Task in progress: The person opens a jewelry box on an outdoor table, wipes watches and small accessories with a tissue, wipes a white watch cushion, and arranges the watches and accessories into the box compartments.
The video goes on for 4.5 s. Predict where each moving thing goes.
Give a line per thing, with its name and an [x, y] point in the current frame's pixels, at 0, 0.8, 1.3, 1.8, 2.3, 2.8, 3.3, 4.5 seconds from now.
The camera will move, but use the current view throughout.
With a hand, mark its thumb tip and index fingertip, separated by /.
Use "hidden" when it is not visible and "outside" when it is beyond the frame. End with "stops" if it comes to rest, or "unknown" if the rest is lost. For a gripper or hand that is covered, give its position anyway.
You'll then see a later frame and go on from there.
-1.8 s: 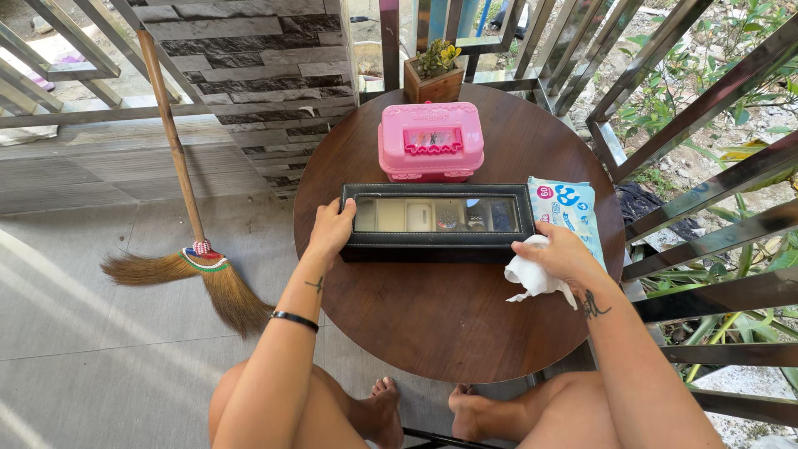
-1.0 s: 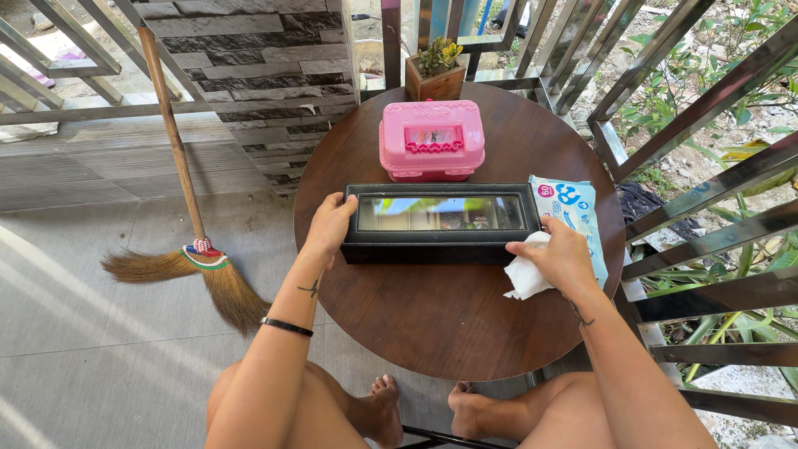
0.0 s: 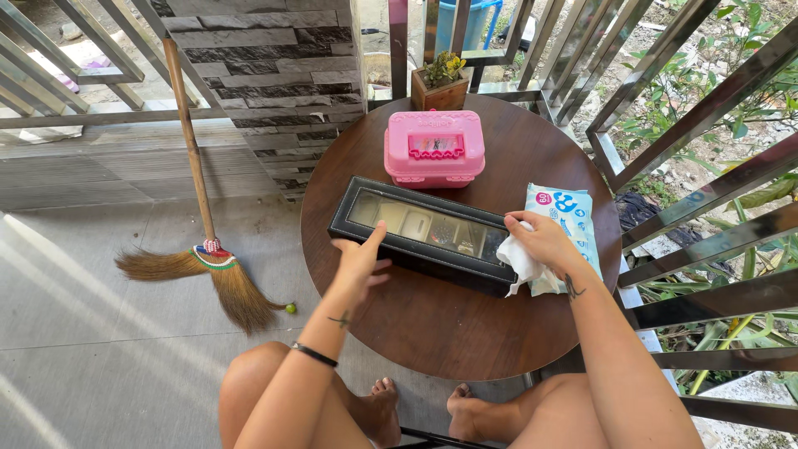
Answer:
black watch box with glass lid: [423, 233] [442, 294] [447, 231] [454, 221] [448, 219] [449, 221] [440, 213] [439, 211]
white tissue: [522, 261] [517, 373] [449, 320] [522, 277] [439, 293] [446, 294] [536, 227] [551, 197]
black metal wristwatch: [493, 244] [493, 244] [493, 244] [493, 244] [493, 244] [493, 244] [493, 244] [374, 223]
left hand: [382, 227]/[332, 241] [426, 282]/[418, 250] [435, 210]/[444, 181] [399, 265]/[383, 178] [392, 260]/[352, 168] [387, 259]/[358, 165] [352, 167]/[343, 142] [371, 242]/[356, 234]
right hand: [506, 220]/[506, 219] [477, 367]/[488, 353] [418, 294]/[418, 275] [496, 243]/[499, 225] [445, 247]/[441, 255] [437, 249]/[435, 261] [551, 181]/[551, 181] [562, 189]/[577, 183]

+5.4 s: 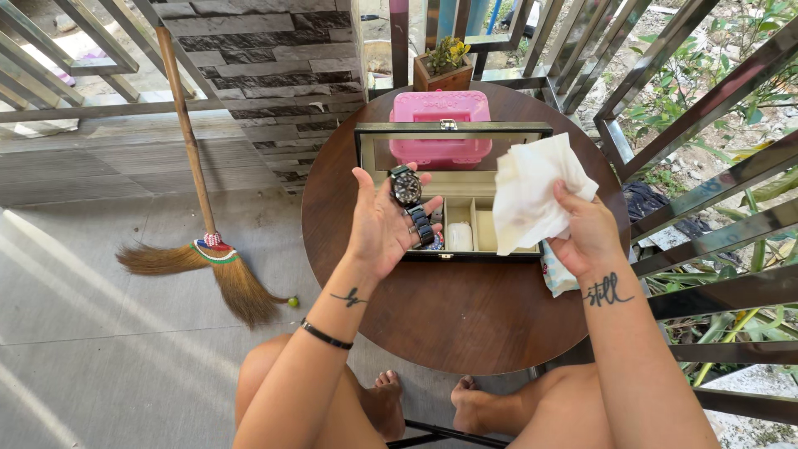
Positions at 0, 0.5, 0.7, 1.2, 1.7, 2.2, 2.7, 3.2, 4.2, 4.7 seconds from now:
white tissue: [535, 191] [514, 202] [484, 213] [505, 207] [463, 195] [457, 189] [513, 200] [481, 234] [486, 228] [506, 205]
black metal wristwatch: [410, 200] [441, 202] [459, 207] [502, 219] [470, 205] [435, 189] [469, 216] [468, 235] [462, 239] [466, 234]
left hand: [358, 168]/[417, 166] [395, 176]/[452, 177] [462, 201]/[500, 206] [465, 210]/[510, 206] [403, 190]/[470, 181] [396, 188]/[459, 180] [467, 219]/[468, 177] [473, 264]/[467, 193] [486, 261]/[455, 198] [478, 260]/[455, 182]
right hand: [559, 182]/[550, 168] [552, 182]/[511, 171] [499, 208]/[496, 187] [535, 190]/[514, 191] [463, 232]/[462, 196] [453, 236]/[448, 200] [549, 180]/[530, 173] [475, 226]/[497, 227] [511, 205]/[490, 201] [497, 209]/[513, 188]

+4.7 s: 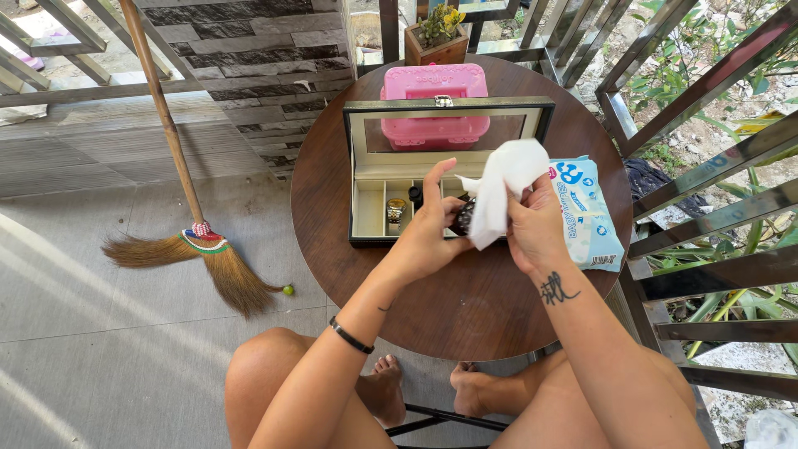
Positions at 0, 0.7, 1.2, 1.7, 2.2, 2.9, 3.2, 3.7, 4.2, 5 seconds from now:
white tissue: [505, 185] [497, 195] [504, 193] [522, 182] [481, 222] [493, 203] [492, 202] [499, 213] [513, 219] [488, 219]
black metal wristwatch: [464, 216] hidden hidden [466, 188] [464, 203] [477, 186] [479, 185] [483, 183] [488, 197] hidden
left hand: [476, 243]/[451, 161] [468, 246]/[466, 169] [482, 233]/[474, 204] [453, 185]/[466, 177] [470, 211]/[466, 162] [458, 223]/[453, 187] [466, 224]/[458, 190] [456, 225]/[460, 181] [473, 228]/[488, 189] [462, 226]/[462, 198]
right hand: [495, 189]/[511, 166] [502, 189]/[516, 172] [516, 185]/[514, 171] [552, 165]/[529, 151] [480, 194]/[456, 188] [477, 221]/[477, 177] [488, 194]/[489, 182] [508, 238]/[492, 174] [524, 244]/[512, 205] [482, 198]/[477, 190]

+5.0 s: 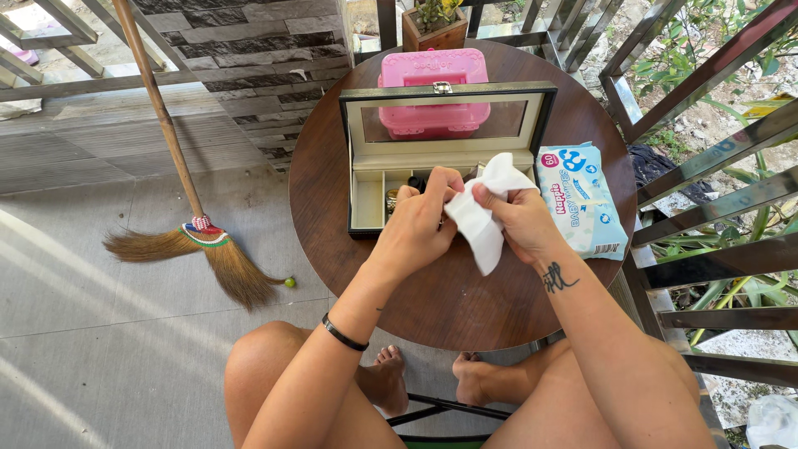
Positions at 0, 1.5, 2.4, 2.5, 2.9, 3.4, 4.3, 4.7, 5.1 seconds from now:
white tissue: [485, 210] [483, 173] [491, 212] [490, 210] [508, 183] [489, 202] [504, 181] [503, 185] [491, 200]
black metal wristwatch: hidden [449, 207] [459, 196] [458, 194] [459, 199] [459, 219] [456, 215] [460, 216] [442, 224]
left hand: [458, 217]/[457, 188] [464, 214]/[471, 192] [464, 210]/[470, 183] [464, 210]/[467, 181] [463, 212]/[466, 182] [469, 226]/[472, 196] [467, 224]/[469, 197] [470, 226]/[471, 197] [468, 228]/[471, 204]
right hand: [478, 188]/[474, 180] [483, 207]/[469, 193] [485, 205]/[486, 191] [480, 209]/[482, 194] [496, 191]/[501, 171] [483, 208]/[485, 190] [486, 205]/[492, 198] [487, 201]/[509, 192] [473, 210]/[494, 196]

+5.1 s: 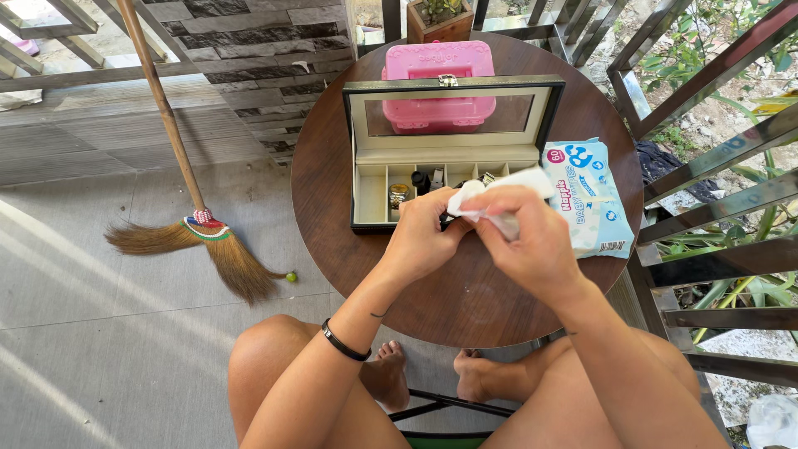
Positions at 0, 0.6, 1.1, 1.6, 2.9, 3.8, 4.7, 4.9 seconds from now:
white tissue: [499, 195] [519, 161] [508, 182] [503, 171] [467, 211] [523, 189] [477, 199] [486, 202]
black metal wristwatch: [448, 218] [475, 208] [469, 207] [469, 205] [461, 195] [450, 228] [465, 212] [471, 191]
left hand: [474, 223]/[477, 198] [477, 223]/[485, 195] [474, 223]/[482, 187] [467, 224]/[476, 186] [458, 224]/[465, 187] [451, 186]/[468, 205] [471, 221]/[481, 200] [469, 214]/[475, 185]
right hand: [479, 205]/[502, 191] [518, 166]/[562, 144] [503, 193]/[520, 173] [498, 184]/[523, 166] [479, 215]/[488, 202] [526, 173]/[552, 160] [484, 201]/[487, 187] [506, 198]/[499, 186]

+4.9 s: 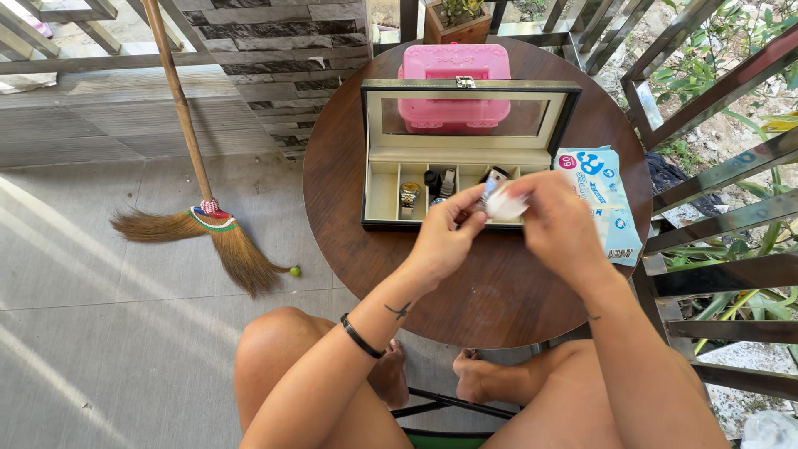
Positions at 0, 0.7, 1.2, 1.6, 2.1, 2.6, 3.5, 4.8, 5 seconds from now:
white tissue: [505, 202] [501, 175] [531, 221] [547, 206] [503, 236] [499, 179] [472, 225] [513, 245] [506, 256]
black metal wristwatch: [489, 191] [485, 199] [501, 181] [505, 185] [461, 201] [470, 206] [458, 187] [495, 200] [489, 211]
left hand: [485, 214]/[493, 185] [487, 213]/[493, 180] [494, 210]/[504, 172] [499, 229]/[508, 192] [403, 154]/[489, 175] [449, 171]/[484, 175] [440, 161]/[483, 160] [481, 236]/[503, 203] [465, 243]/[497, 222]
right hand: [526, 199]/[519, 187] [509, 190]/[495, 168] [537, 181]/[533, 165] [550, 180]/[529, 161] [496, 230]/[472, 217] [498, 188]/[504, 166] [485, 225]/[469, 209] [530, 180]/[504, 202] [505, 189]/[486, 204]

